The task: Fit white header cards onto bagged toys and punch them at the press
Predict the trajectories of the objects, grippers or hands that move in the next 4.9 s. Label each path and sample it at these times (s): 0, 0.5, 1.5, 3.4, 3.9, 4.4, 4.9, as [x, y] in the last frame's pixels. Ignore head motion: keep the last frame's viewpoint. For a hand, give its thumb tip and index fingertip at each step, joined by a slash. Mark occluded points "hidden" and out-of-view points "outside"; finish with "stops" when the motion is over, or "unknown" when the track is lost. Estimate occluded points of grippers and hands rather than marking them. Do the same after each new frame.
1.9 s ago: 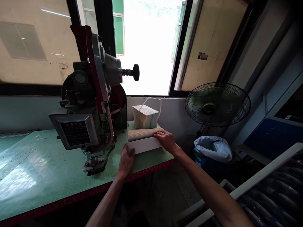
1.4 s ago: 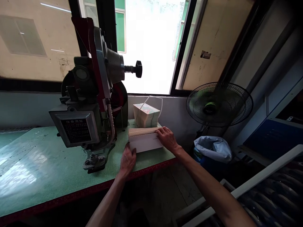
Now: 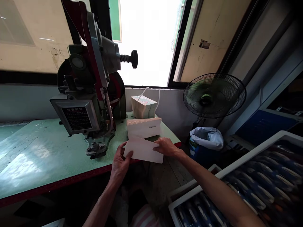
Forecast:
white header card with colorful printed front: [144, 149] [143, 159] [142, 165] [144, 139] [143, 137] [139, 146] [146, 172]
left hand: [132, 149]/[128, 142] [130, 159]/[125, 149] [129, 162]/[129, 158] [131, 131]/[132, 134] [130, 129]/[130, 131] [125, 139]/[126, 141] [124, 167]/[127, 164]
right hand: [155, 148]/[154, 148] [155, 155]/[155, 156] [151, 158]/[149, 155] unknown

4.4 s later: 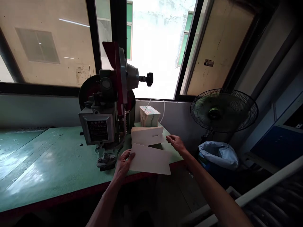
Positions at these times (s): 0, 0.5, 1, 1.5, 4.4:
white header card with colorful printed front: [150, 160] [159, 191] [170, 217] [166, 216] [166, 223]
left hand: [136, 152]/[136, 154] [136, 183]/[138, 179] [150, 204]/[150, 199] [144, 213]/[140, 206] [130, 216]/[135, 215]
right hand: [167, 137]/[166, 141] [183, 190]/[180, 180] [192, 205]/[195, 203] [195, 222]/[185, 207] [195, 220]/[192, 213]

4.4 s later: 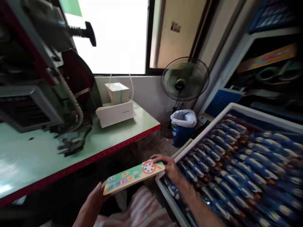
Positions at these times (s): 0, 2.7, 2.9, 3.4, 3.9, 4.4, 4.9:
white header card with colorful printed front: [134, 177] [139, 165] [138, 170] [99, 176] [91, 190] [65, 200] [43, 210]
bagged blue toy with orange hammer: hidden [226, 132] [179, 157] [101, 202] [91, 225] outside outside
left hand: [100, 184]/[108, 181] [128, 178]/[134, 167] [135, 190]/[135, 173] [81, 205]/[92, 198] outside/[73, 221] outside outside
right hand: [155, 166]/[154, 163] [229, 115]/[230, 119] [193, 136]/[193, 138] [123, 157]/[122, 160] [110, 179]/[110, 175] [103, 175]/[104, 176] [90, 182]/[90, 185]

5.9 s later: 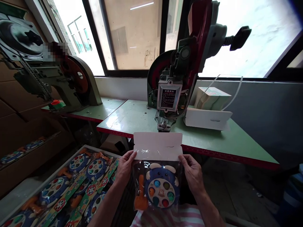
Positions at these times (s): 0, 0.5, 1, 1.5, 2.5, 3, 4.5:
white header card with colorful printed front: [158, 146] [158, 147] [157, 148] [157, 148] [157, 155] [157, 153] [177, 121]
bagged blue toy with orange hammer: [158, 187] [159, 186] [158, 186] [159, 187] [159, 187] [158, 187] [175, 145]
left hand: [137, 152]/[138, 151] [140, 151]/[139, 151] [139, 152]/[138, 153] [139, 152]/[137, 155] [136, 156]/[140, 153] [139, 157]/[138, 154] [162, 117]/[156, 118]
right hand: [180, 156]/[179, 159] [181, 153]/[182, 158] [179, 154]/[181, 151] [180, 154]/[180, 150] [180, 158]/[179, 155] [179, 157]/[180, 156] [196, 125]/[200, 126]

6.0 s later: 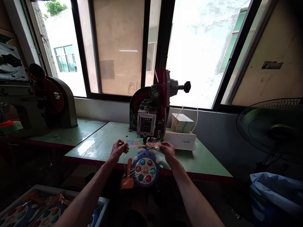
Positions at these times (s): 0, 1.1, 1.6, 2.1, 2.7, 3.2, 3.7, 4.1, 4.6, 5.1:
white header card with colorful printed front: [143, 143] [142, 143] [143, 141] [135, 144] [129, 143] [131, 147] [114, 199] [104, 198] outside outside
bagged blue toy with orange hammer: [143, 169] [143, 168] [144, 168] [136, 171] [130, 170] [134, 177] outside outside outside outside
left hand: [129, 142]/[124, 143] [134, 144]/[136, 146] [136, 143]/[136, 147] [127, 146]/[127, 149] [122, 146]/[121, 150] [122, 153]/[122, 156] outside outside outside outside
right hand: [159, 144]/[162, 144] [159, 143]/[162, 144] [156, 148]/[153, 150] [149, 150]/[145, 152] [143, 151]/[141, 153] [145, 151]/[142, 153] [129, 196]/[128, 201] [110, 210]/[111, 213] outside outside

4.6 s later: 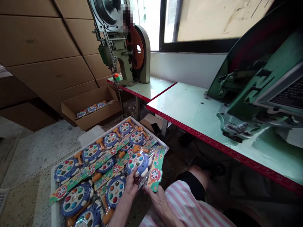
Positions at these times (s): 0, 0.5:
white header card with colorful printed front: [156, 168] [135, 158]
bagged blue toy with orange hammer: [138, 163] [121, 152]
left hand: [138, 167]/[137, 165] [122, 160]/[113, 156]
right hand: [145, 187]/[145, 190] [152, 189]/[151, 188]

